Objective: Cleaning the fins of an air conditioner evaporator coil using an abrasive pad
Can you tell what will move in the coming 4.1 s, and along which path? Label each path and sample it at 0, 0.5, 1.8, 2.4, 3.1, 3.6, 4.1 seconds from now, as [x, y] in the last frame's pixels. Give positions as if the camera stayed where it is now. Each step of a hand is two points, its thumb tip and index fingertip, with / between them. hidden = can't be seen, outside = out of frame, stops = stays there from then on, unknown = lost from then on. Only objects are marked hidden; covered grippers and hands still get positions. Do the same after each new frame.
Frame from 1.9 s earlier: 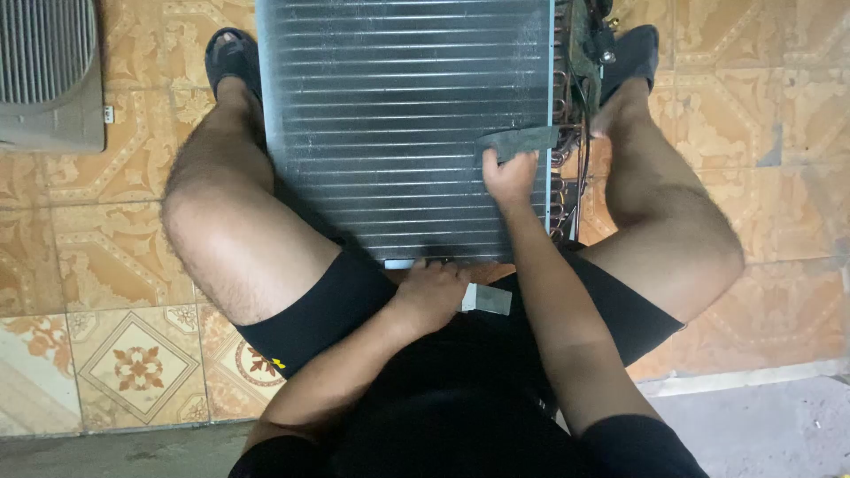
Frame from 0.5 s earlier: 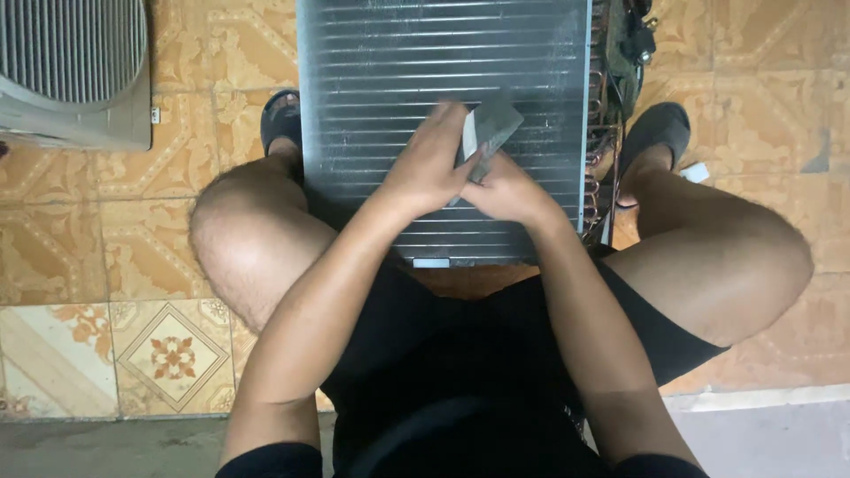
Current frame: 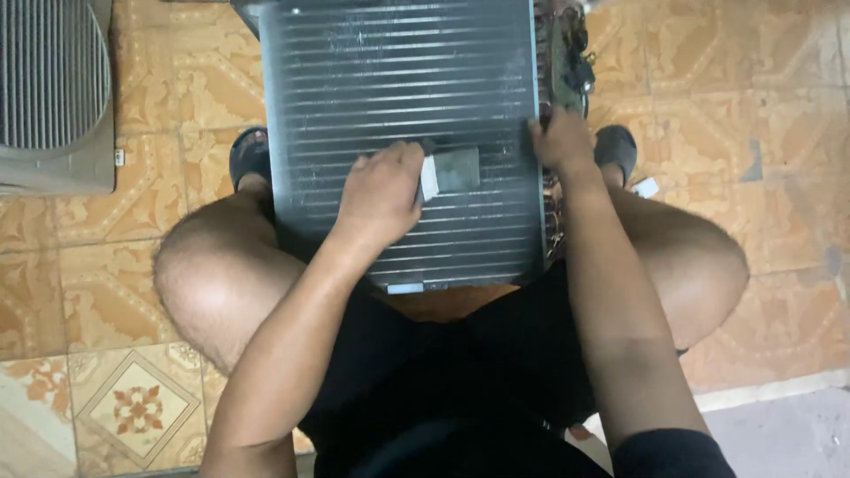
gray scraper pad with white band: [448, 173] [450, 176] [471, 174] [461, 154] [468, 183] [462, 183] [449, 191]
plain gray scraper pad: hidden hidden [515, 127] [519, 169] [493, 190] stops
left hand: [407, 195]/[414, 172] [408, 200]/[420, 168] [437, 201]/[453, 175] [475, 181]/[439, 165] [450, 197]/[462, 191] [442, 186]/[463, 175] [425, 201]/[431, 168]
right hand: [536, 122]/[548, 118] [520, 120]/[535, 126] [502, 144]/[513, 139] [536, 173]/[530, 151] [518, 186]/[516, 185] [524, 189]/[524, 199] [510, 195]/[526, 192]

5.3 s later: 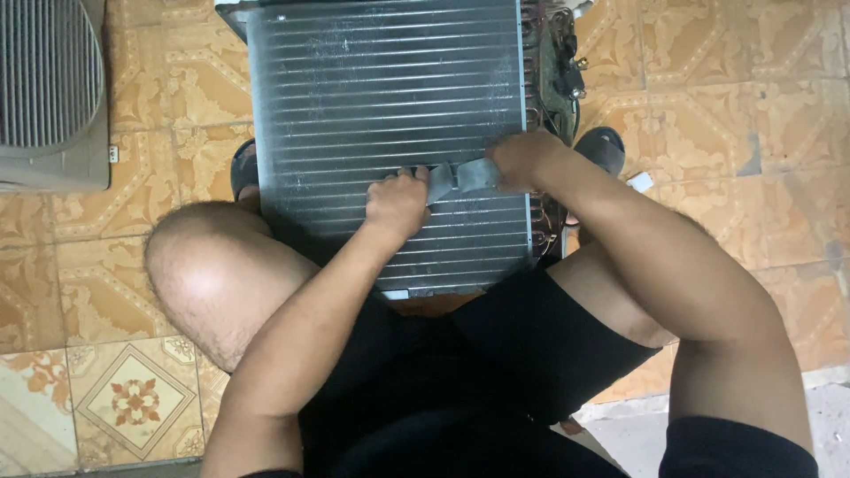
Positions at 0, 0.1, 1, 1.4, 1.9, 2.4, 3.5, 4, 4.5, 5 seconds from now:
left hand: [422, 210]/[417, 179] [427, 211]/[419, 175] [425, 216]/[420, 185] [426, 213]/[424, 182] [427, 212]/[429, 176] [421, 197]/[435, 176] [418, 195]/[436, 175] [420, 194]/[436, 172] [424, 189]/[437, 171] [433, 204]/[438, 170]
right hand: [501, 182]/[510, 174] [500, 186]/[513, 178] [502, 172]/[502, 165] [504, 176]/[509, 175] [498, 182]/[496, 163] [489, 191]/[491, 165] [485, 188]/[488, 162] [484, 191]/[500, 182] [485, 189]/[500, 179] [489, 191]/[492, 172]

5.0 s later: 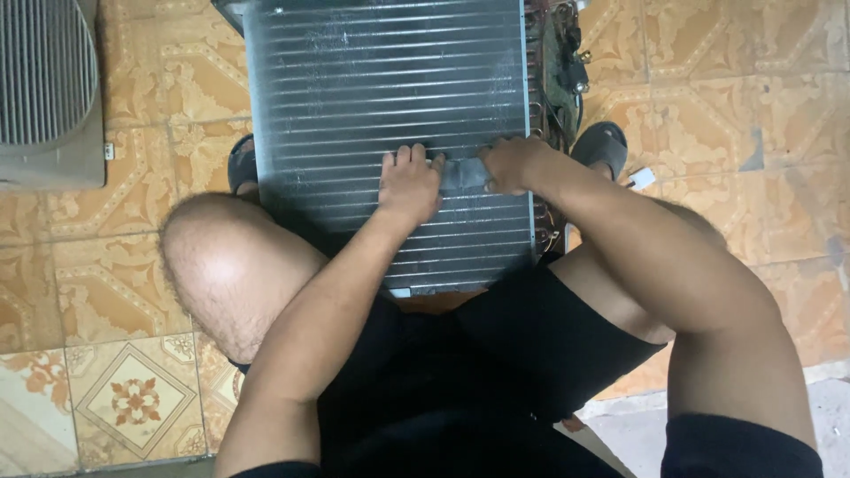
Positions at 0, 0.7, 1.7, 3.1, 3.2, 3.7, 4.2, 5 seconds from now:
left hand: [434, 195]/[439, 161] [430, 190]/[435, 158] [438, 192]/[437, 159] [429, 191]/[432, 161] [426, 192]/[432, 162] [425, 171]/[433, 159] [421, 181]/[435, 161] [423, 182]/[437, 161]

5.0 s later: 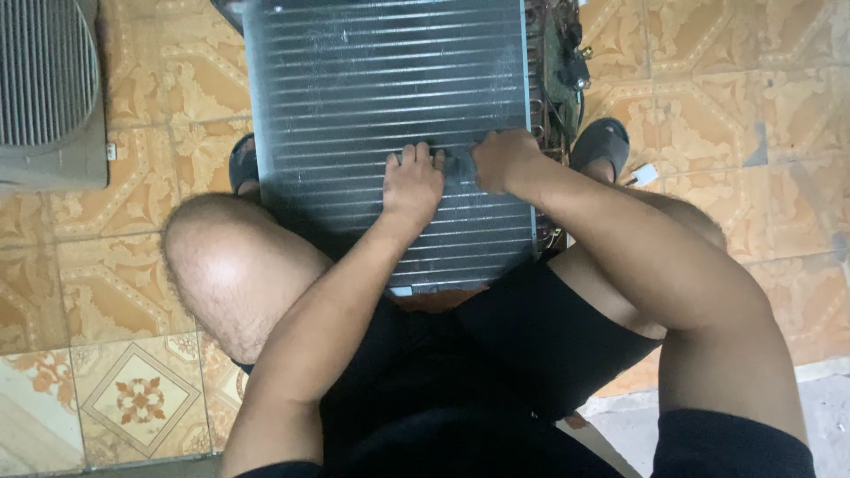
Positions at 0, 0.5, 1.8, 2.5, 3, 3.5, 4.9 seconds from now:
plain gray scraper pad: [467, 165] [464, 165] [497, 169] [486, 164] [479, 175] stops
right hand: [482, 174]/[495, 163] [482, 172]/[496, 173] [509, 181]/[518, 169] [501, 168]/[502, 153] [493, 185]/[490, 163] [490, 183]/[487, 159] [491, 183]/[504, 170]

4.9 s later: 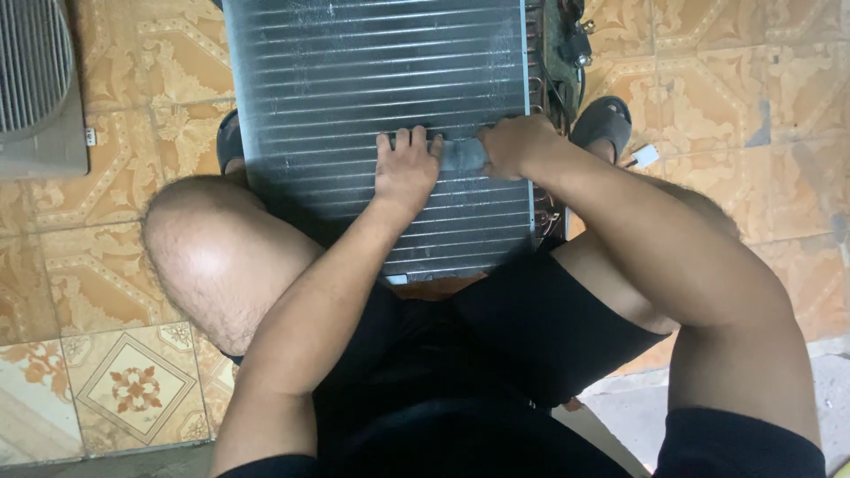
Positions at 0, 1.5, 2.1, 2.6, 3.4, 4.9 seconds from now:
left hand: [413, 170]/[437, 140] [426, 158]/[440, 144] [427, 160]/[439, 145] [416, 176]/[436, 143] [417, 172]/[437, 141] [415, 179]/[438, 142]

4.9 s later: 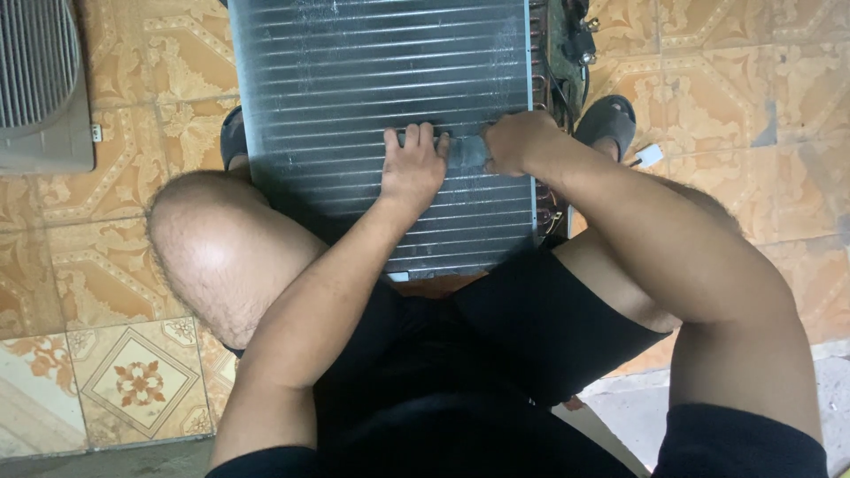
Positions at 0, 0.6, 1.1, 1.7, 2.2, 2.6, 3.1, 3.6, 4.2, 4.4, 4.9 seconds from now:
plain gray scraper pad: [475, 151] [476, 150] [480, 150] [481, 152] [482, 134] [483, 160] [479, 161] [478, 161] [472, 161] stops
left hand: [418, 178]/[441, 141] [426, 172]/[440, 142] [438, 171]/[442, 144] [443, 172]/[446, 144] [442, 154]/[438, 114] [428, 185]/[434, 153] [440, 186]/[442, 152] [440, 183]/[445, 155] [435, 168]/[444, 150] [434, 165]/[446, 152] [426, 165]/[441, 154]
right hand: [492, 159]/[513, 155] [493, 159]/[505, 145] [492, 162]/[492, 135] [493, 163]/[490, 135] [496, 156]/[501, 128] [500, 166]/[502, 150] [492, 169]/[505, 160] [498, 164]/[511, 166] [494, 171]/[500, 166] stops

